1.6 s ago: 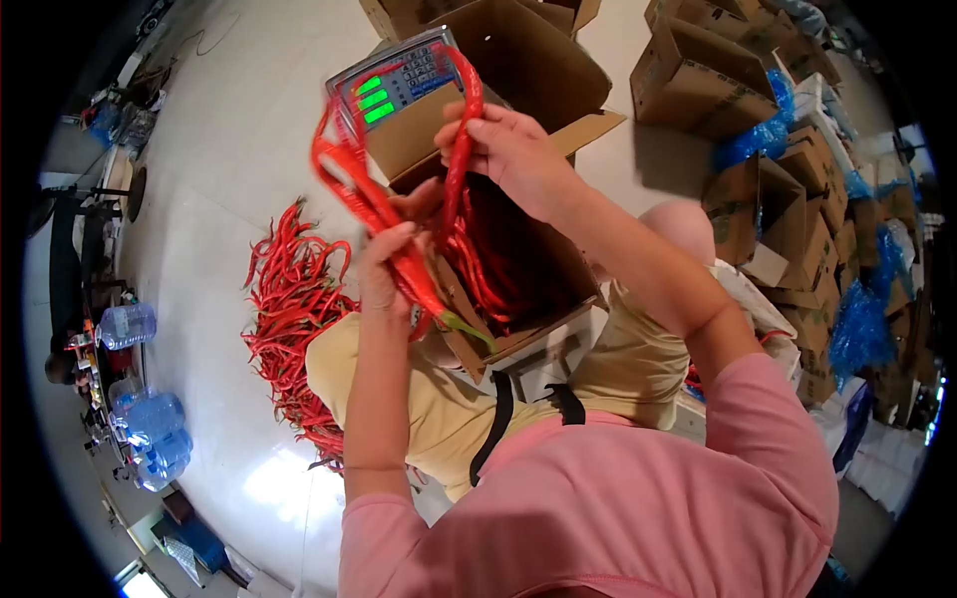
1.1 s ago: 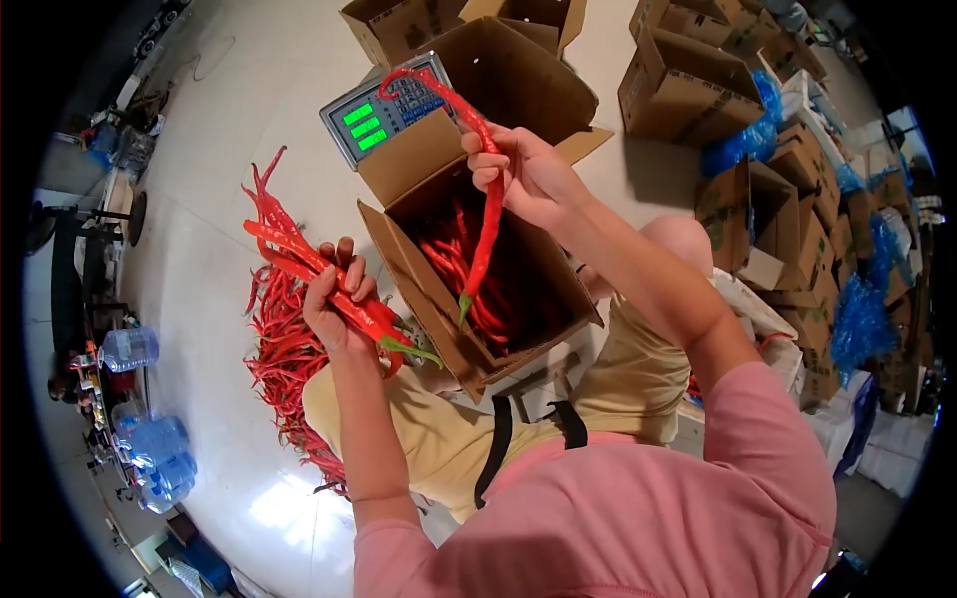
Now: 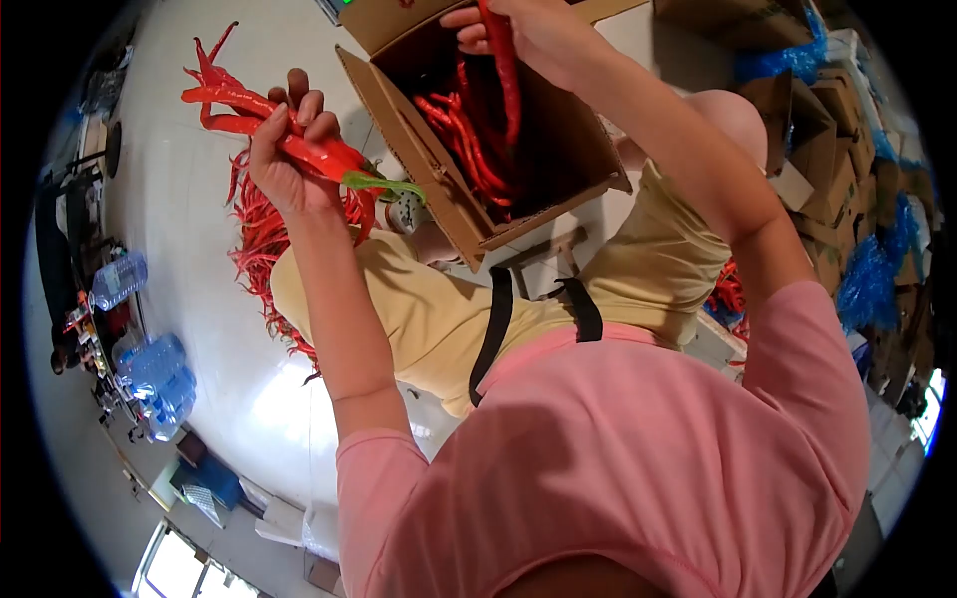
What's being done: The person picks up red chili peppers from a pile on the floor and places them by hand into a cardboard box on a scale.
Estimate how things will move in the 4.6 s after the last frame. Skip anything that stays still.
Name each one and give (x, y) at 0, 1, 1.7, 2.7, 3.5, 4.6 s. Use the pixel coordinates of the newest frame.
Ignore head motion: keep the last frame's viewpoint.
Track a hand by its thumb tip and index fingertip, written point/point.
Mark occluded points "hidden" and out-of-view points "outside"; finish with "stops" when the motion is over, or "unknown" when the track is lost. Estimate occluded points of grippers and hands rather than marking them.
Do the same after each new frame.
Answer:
bunch of red chili peppers: (277, 127) (271, 105) (283, 83) (342, 81) (321, 65) (326, 64)
long red chili pepper: hidden (290, 109) (316, 98) (414, 24) hidden hidden
long red chili pepper: hidden hidden hidden hidden (340, 47) (401, 33)
left hand: (280, 115)/(275, 96) (283, 89)/(283, 64) (302, 80)/(296, 51) (380, 89)/(364, 55) (348, 62)/(330, 28) (371, 70)/(362, 30)
right hand: outside (465, 54)/(441, 42) outside/(434, 5) (427, 19)/(402, 13) (411, 55)/(395, 48) (447, 68)/(428, 57)

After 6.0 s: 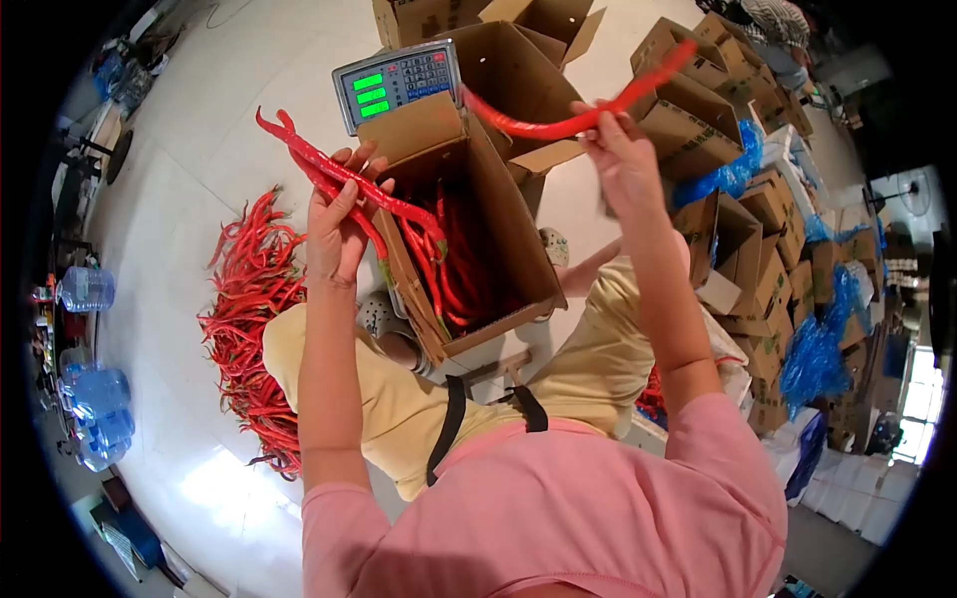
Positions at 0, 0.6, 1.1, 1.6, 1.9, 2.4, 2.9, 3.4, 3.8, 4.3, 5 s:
bunch of red chili peppers: (341, 182) (352, 201) (379, 176) hidden hidden hidden hidden hidden hidden hidden hidden
long red chili pepper: (359, 184) (372, 195) (391, 179) (472, 157) (477, 180) hidden hidden hidden hidden hidden hidden
long red chili pepper: hidden hidden hidden (353, 187) (363, 179) (427, 160) (419, 197) (468, 206) (487, 224) (479, 235) hidden
left hand: (353, 183)/(350, 153) (360, 187)/(358, 161) (411, 189)/(411, 158) (371, 179)/(373, 155) (383, 173)/(381, 147) (399, 160)/(401, 130) (336, 172)/(334, 161) (349, 179)/(348, 159) (326, 195)/(326, 174) (200, 360)/(178, 334) (386, 459)/(387, 458)
right hand: (611, 117)/(597, 105) (737, 341)/(735, 334) (432, 222)/(423, 201) (476, 169)/(466, 171) (484, 211)/(483, 207) (452, 216)/(435, 209) (461, 220)/(432, 226) (486, 231)/(474, 224) (490, 249)/(488, 245) (483, 255)/(477, 252) (473, 308)/(447, 289)

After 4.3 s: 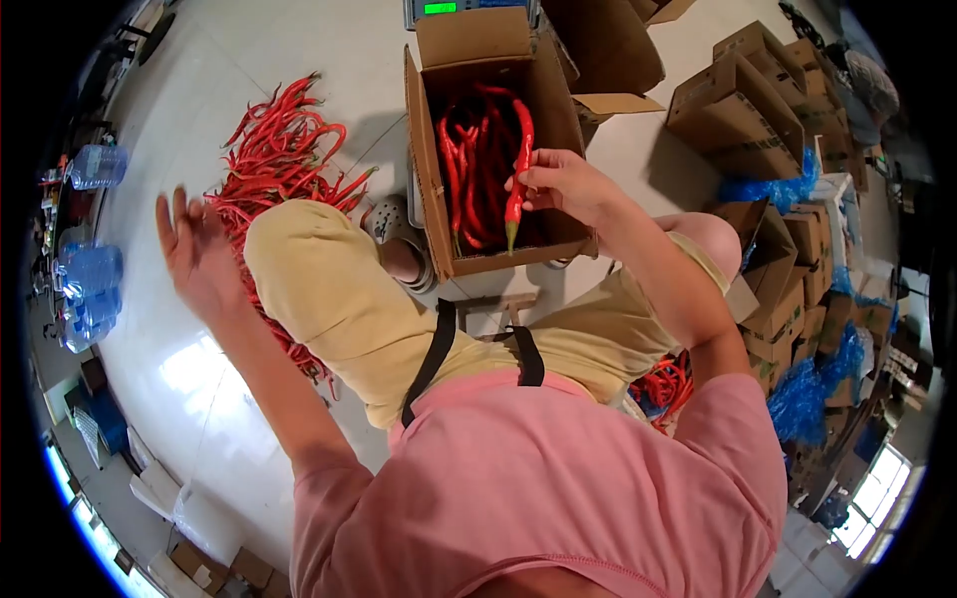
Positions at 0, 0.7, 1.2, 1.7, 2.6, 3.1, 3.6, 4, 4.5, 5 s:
bunch of red chili peppers: hidden hidden hidden (268, 330) (219, 354) (137, 222) (391, 61) (365, 51) (416, 62) hidden
long red chili pepper: hidden hidden hidden hidden hidden (183, 170) (445, 89) (517, 80) (492, 139) hidden
long red chili pepper: hidden hidden hidden hidden hidden hidden (364, 36) (362, 25) (418, 38) (550, 61)
long red chili pepper: hidden hidden hidden hidden hidden hidden (359, 45) (345, 40) (404, 53) (451, 63)
left hand: (180, 229)/(164, 199) (362, 371)/(363, 370) (291, 344)/(287, 344) (271, 316)/(253, 331) (216, 348)/(209, 351) (111, 244)/(106, 227) (387, 47)/(396, 33) (355, 36)/(364, 26) (422, 47)/(429, 38) (440, 49)/(451, 43)
right hand: (524, 174)/(518, 170) (496, 230)/(474, 203) (479, 217)/(459, 194) (484, 202)/(467, 179) (471, 181)/(451, 161) (465, 105)/(442, 85) (475, 115)/(466, 94) (525, 91)/(522, 80) (504, 105)/(508, 86) (539, 71)/(524, 53)

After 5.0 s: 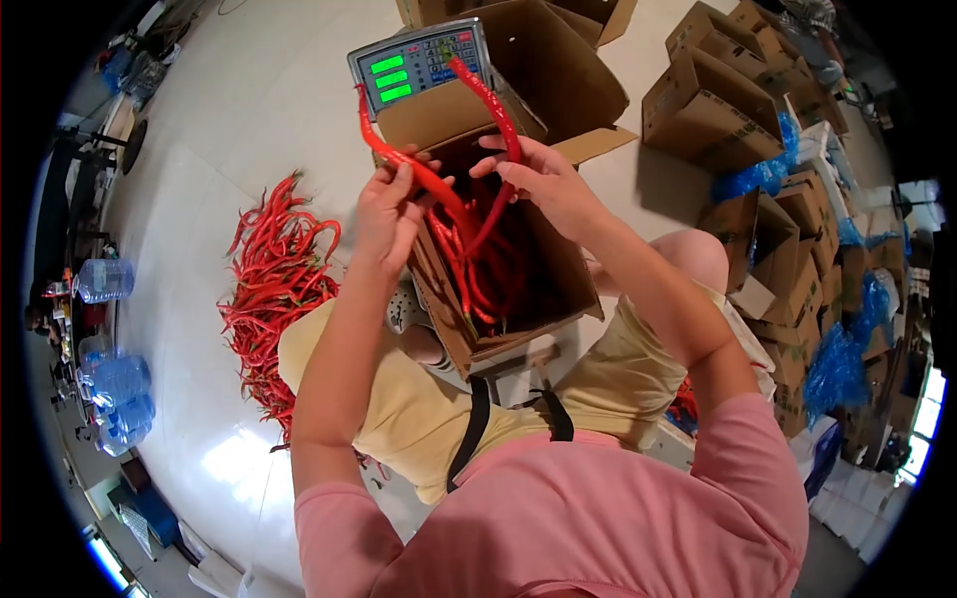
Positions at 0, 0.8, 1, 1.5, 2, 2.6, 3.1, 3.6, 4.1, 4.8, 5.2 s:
long red chili pepper: (513, 149) (528, 181) (527, 194) hidden hidden hidden hidden hidden hidden hidden hidden
long red chili pepper: (419, 173) (452, 194) (456, 190) (437, 190) (502, 214) hidden hidden hidden hidden hidden hidden
bunch of red chili peppers: hidden hidden hidden hidden hidden hidden hidden hidden (313, 389) (311, 392) (341, 405)
left hand: (404, 163)/(413, 151) (414, 161)/(431, 158) (419, 160)/(435, 159) (417, 157)/(409, 158) (449, 197)/(450, 180) (303, 445)/(296, 439) (331, 426)/(329, 426) (320, 385)/(315, 408) (312, 384)/(312, 388) (310, 386)/(315, 390) (345, 408)/(345, 409)
right hand: (504, 166)/(485, 146) (521, 176)/(503, 159) (517, 189)/(503, 171) (499, 209)/(496, 184) (491, 222)/(484, 206) (472, 247)/(458, 222) (462, 251)/(451, 235) (449, 247)/(443, 235) stops

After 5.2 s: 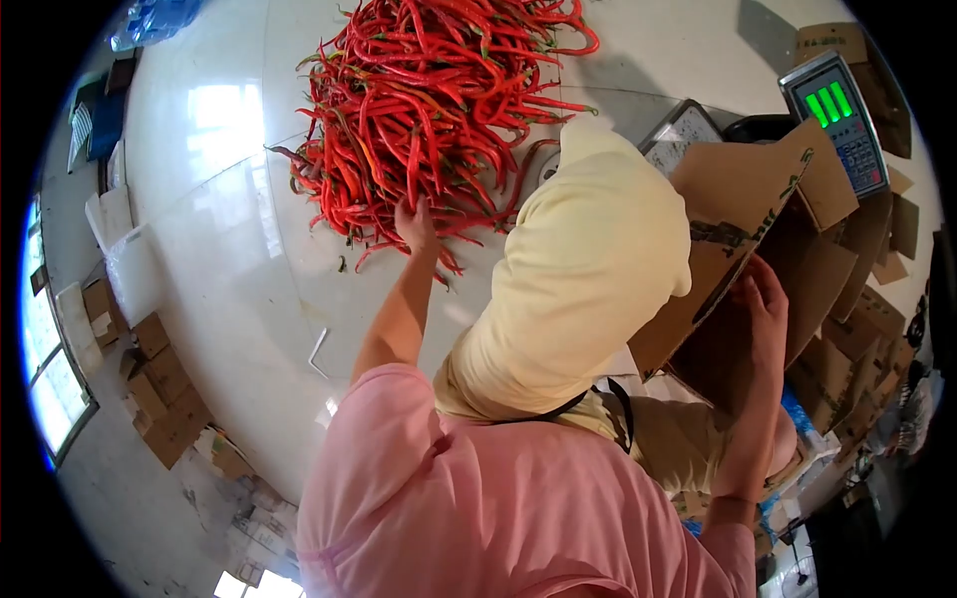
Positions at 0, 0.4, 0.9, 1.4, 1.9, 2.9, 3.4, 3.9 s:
bunch of red chili peppers: (414, 187) (378, 149) (381, 140) (427, 148) (396, 174) (864, 274) (874, 271) (842, 323)
long red chili pepper: hidden hidden hidden hidden hidden (869, 355) (822, 353) hidden
long red chili pepper: hidden hidden hidden hidden hidden hidden (862, 285) (849, 324)
left hand: (417, 196)/(413, 195) (373, 141)/(369, 147) (391, 136)/(382, 137) (440, 136)/(421, 145) (395, 155)/(404, 151) (882, 282)/(876, 259) (895, 273)/(892, 255) (865, 326)/(867, 307)
right hand: (749, 278)/(747, 255) (750, 276)/(747, 255) (750, 272)/(748, 251) (750, 270)/(746, 251) (770, 290)/(767, 264) (869, 367)/(878, 336) (827, 359)/(833, 333) (824, 346)/(836, 323)

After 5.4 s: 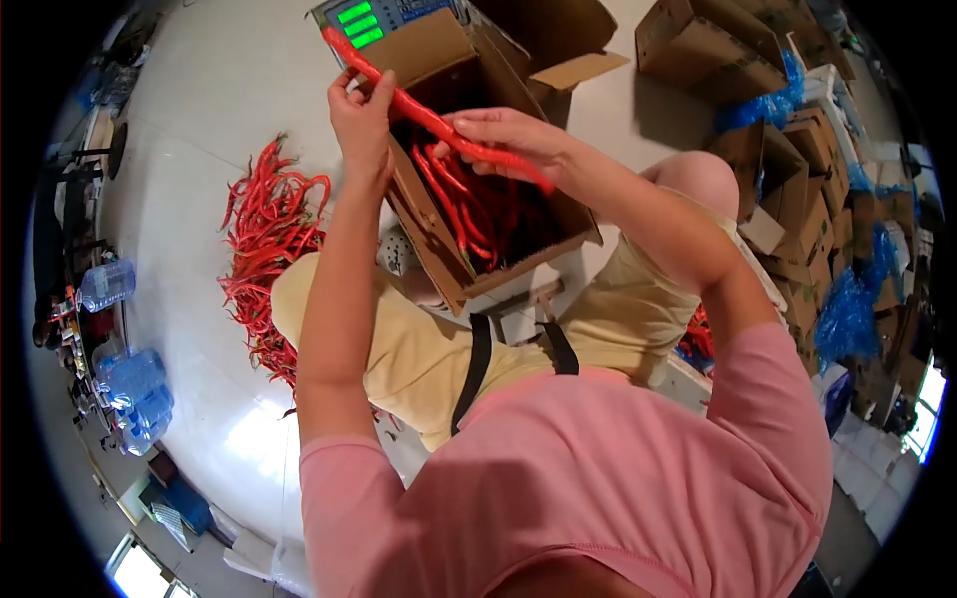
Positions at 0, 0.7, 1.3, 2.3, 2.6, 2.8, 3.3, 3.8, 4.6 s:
long red chili pepper: (431, 123) (482, 164) hidden hidden hidden hidden hidden hidden hidden
bunch of red chili peppers: hidden hidden hidden (269, 303) (269, 303) (269, 303) (264, 302) (251, 281) (239, 288)
left hand: (385, 74)/(360, 68) (328, 94)/(311, 79) (181, 296)/(165, 283) (311, 318)/(310, 312) (275, 303)/(278, 305) (266, 308)/(271, 312) (267, 308)/(268, 305) (253, 275)/(253, 282) (241, 283)/(239, 280)
right hand: (461, 119)/(437, 130) (468, 159)/(468, 161) (472, 208)/(450, 186) (450, 222)/(429, 208) (448, 217)/(425, 202) (442, 214)/(421, 200) (444, 202)/(426, 194) (442, 199)/(427, 194) (427, 196)/(409, 184)

